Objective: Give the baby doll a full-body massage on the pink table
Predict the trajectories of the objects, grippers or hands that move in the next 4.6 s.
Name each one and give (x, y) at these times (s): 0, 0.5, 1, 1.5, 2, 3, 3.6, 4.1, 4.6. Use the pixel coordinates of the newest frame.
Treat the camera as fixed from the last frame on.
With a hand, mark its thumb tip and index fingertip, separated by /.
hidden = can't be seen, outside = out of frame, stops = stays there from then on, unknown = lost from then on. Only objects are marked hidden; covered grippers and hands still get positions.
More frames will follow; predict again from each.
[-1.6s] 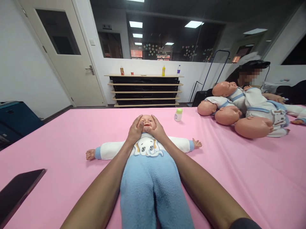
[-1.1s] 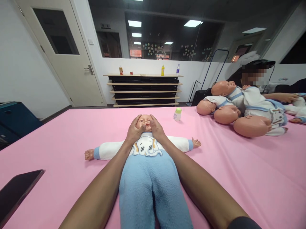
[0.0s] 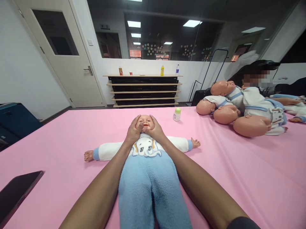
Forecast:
left hand: (143, 122)/(140, 116) (146, 124)/(140, 115) (136, 119)/(140, 116) (139, 121)/(140, 117) (138, 121)/(139, 117) unknown
right hand: (144, 127)/(151, 115) (151, 121)/(151, 115) (150, 121)/(151, 115) (169, 130)/(168, 125) (190, 135)/(192, 143) (189, 134)/(189, 135) (193, 131)/(193, 134) (191, 132)/(191, 132) (193, 133)/(189, 134)

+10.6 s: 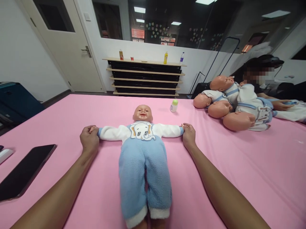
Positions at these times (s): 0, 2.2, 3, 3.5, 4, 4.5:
right hand: (185, 126)/(184, 124) (179, 101)/(176, 106) (170, 108)/(166, 110) (144, 139)/(133, 138) (138, 136)/(133, 130) (140, 136)/(139, 124)

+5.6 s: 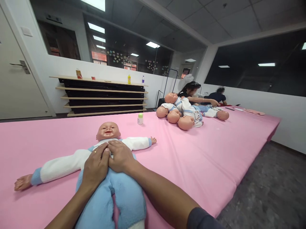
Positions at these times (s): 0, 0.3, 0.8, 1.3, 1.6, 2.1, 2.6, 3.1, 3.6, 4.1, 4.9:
left hand: (107, 150)/(110, 143) (107, 150)/(107, 143) (102, 150)/(100, 140) (109, 151)/(111, 144) (103, 150)/(106, 143) (100, 149)/(100, 141) (106, 149)/(109, 142) (106, 151)/(107, 142) (103, 148)/(105, 142) (103, 149)/(103, 141) (112, 152)/(114, 143)
right hand: (107, 153)/(106, 145) (110, 150)/(116, 142) (104, 156)/(101, 151) (111, 149)/(116, 141) (109, 152)/(107, 146) (107, 152)/(110, 143) (108, 155)/(104, 152) (110, 150)/(114, 142) (107, 157)/(101, 153) (115, 147)/(118, 141) (106, 158)/(101, 150)

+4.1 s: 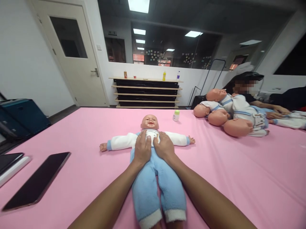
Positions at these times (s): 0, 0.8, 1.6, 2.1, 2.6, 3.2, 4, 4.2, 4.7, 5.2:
left hand: (151, 136)/(149, 130) (156, 140)/(157, 133) (156, 140)/(156, 133) (153, 138)/(153, 133) (154, 138)/(154, 133) (154, 137)/(154, 133) (151, 136)/(148, 129) (154, 139)/(151, 127) (158, 142)/(157, 130) (157, 138)/(155, 127)
right hand: (158, 137)/(160, 132) (151, 144)/(147, 136) (153, 143)/(149, 137) (153, 140)/(152, 133) (155, 140)/(153, 132) (156, 139)/(154, 133) (156, 139)/(154, 133) (152, 146)/(145, 141) (155, 139)/(153, 131) (160, 138)/(156, 133)

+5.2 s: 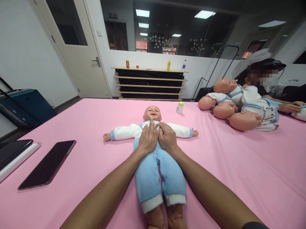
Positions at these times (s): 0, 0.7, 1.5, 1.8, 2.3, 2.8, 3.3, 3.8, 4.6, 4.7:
left hand: (158, 129)/(156, 119) (153, 130)/(145, 117) (149, 126)/(147, 121) (151, 128)/(146, 118) (152, 127)/(153, 124) (151, 128)/(146, 119) (153, 129)/(154, 127) (151, 128)/(145, 119) (151, 126)/(149, 121) (149, 126)/(147, 120)
right hand: (161, 129)/(157, 124) (156, 132)/(153, 125) (154, 135)/(149, 127) (156, 131)/(156, 123) (158, 133)/(154, 125) (157, 131)/(157, 122) (158, 131)/(157, 124) (153, 133)/(149, 127) (156, 134)/(150, 129) (154, 134)/(149, 130)

